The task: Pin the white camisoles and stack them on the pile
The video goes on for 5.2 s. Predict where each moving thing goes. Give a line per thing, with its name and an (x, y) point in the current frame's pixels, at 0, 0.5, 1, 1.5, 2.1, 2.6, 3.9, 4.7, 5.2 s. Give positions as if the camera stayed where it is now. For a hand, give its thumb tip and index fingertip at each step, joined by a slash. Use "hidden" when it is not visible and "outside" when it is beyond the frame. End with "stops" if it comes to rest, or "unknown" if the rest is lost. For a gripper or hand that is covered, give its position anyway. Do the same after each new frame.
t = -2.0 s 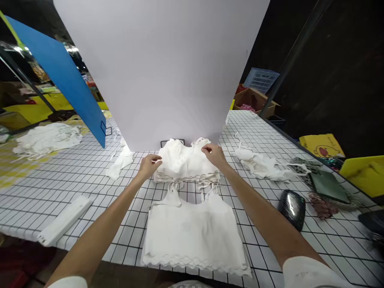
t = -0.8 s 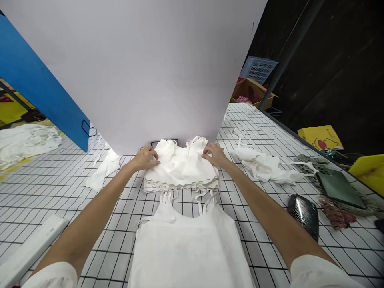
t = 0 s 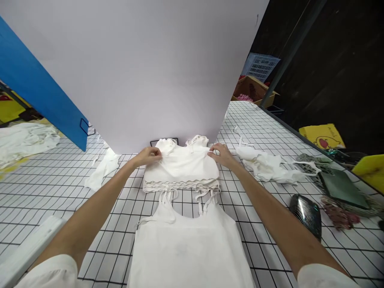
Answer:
left hand: (163, 158)/(160, 160) (155, 153)/(149, 158) (156, 159)/(149, 158) (174, 168)/(168, 150) (148, 211)/(148, 207) (152, 222)/(150, 217) (161, 280)/(159, 262) (161, 263)/(162, 258) (164, 237)/(160, 226)
right hand: (209, 153)/(211, 154) (214, 153)/(219, 159) (212, 158)/(218, 166) (191, 167)/(197, 152) (188, 193)/(187, 195) (158, 211)/(160, 210) (156, 268)/(165, 282) (161, 265)/(154, 251) (172, 228)/(172, 232)

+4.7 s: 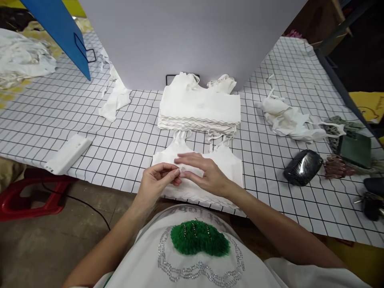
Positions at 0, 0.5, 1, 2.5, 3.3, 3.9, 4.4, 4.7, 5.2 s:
left hand: (181, 171)/(179, 170) (178, 161)/(175, 155) (176, 160)/(175, 161) (175, 160)/(175, 162) (175, 160)/(175, 163) (175, 161)/(173, 162) (174, 158)/(170, 148) (171, 145)/(170, 137) (214, 127)/(212, 125)
right hand: (181, 172)/(175, 164) (189, 153)/(189, 156) (178, 152)/(178, 156) (173, 156)/(174, 159) (176, 155)/(176, 161) (176, 122)/(188, 132) (185, 111)/(182, 109) (230, 110)/(228, 113) (223, 126)/(221, 128)

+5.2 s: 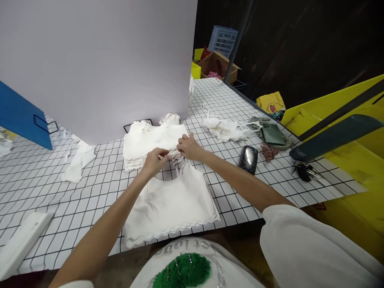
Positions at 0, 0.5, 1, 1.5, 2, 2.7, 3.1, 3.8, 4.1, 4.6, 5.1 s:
left hand: (171, 156)/(170, 154) (180, 162)/(180, 164) (186, 183)/(186, 172) (168, 180)/(167, 174) (179, 181)/(175, 179) (177, 190)/(174, 187) (182, 190)/(180, 190) (183, 190)/(176, 195) (183, 192)/(178, 194) (182, 191)/(178, 188) (174, 216)/(167, 190)
right hand: (181, 151)/(180, 153) (187, 152)/(187, 155) (191, 157)/(183, 156) (196, 161)/(189, 159) (177, 179)/(176, 182) (181, 176)/(182, 180) (182, 180)/(185, 185) (177, 185)/(180, 190) (177, 182)/(180, 183) (179, 146)/(184, 151) (189, 227)/(189, 193)

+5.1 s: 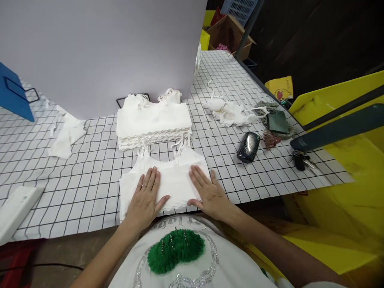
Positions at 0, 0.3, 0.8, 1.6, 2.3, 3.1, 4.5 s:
white camisole: (232, 113) (232, 113) (233, 91) (182, 119) (159, 144) (136, 133) (144, 74)
left hand: (169, 196)/(163, 172) (165, 194)/(162, 173) (144, 180)/(146, 163) (164, 92)/(168, 112) (137, 136)/(155, 128) (89, 120)/(96, 123) unknown
right hand: (183, 206)/(186, 175) (212, 165)/(208, 157) (253, 67)/(244, 78) outside/(195, 34) (117, 20)/(161, 68) (127, 45)/(158, 63) (208, 23)/(220, 21)

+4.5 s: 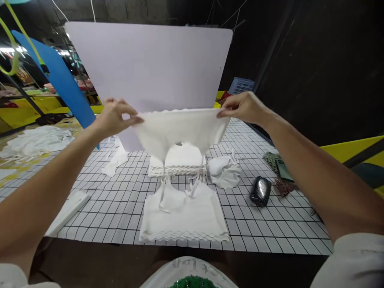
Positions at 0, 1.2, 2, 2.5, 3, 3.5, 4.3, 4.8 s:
white camisole: (182, 130) (184, 212) (184, 215) (186, 214) (184, 209) (183, 209) (185, 211) (187, 214)
right hand: (217, 116)/(223, 114) (219, 234)/(213, 219) (185, 182)/(181, 182) (165, 166)/(167, 174) (163, 166)/(167, 172) (167, 173)/(173, 177) (173, 183)/(174, 184) (174, 191)/(175, 195)

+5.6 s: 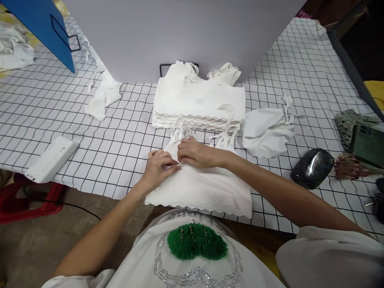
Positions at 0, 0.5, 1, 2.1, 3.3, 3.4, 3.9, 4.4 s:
left hand: (180, 166)/(177, 168) (180, 167)/(175, 170) (178, 166)/(173, 171) (177, 165)/(176, 169) (181, 167)/(176, 169) (180, 167)/(176, 169) (177, 167)/(175, 152) (174, 175)/(177, 154)
right hand: (181, 159)/(184, 165) (178, 157)/(180, 163) (175, 160)/(178, 163) (177, 161)/(180, 164) (180, 151)/(190, 151) (176, 131)/(190, 136) (190, 140)/(181, 127) (245, 186)/(247, 163)

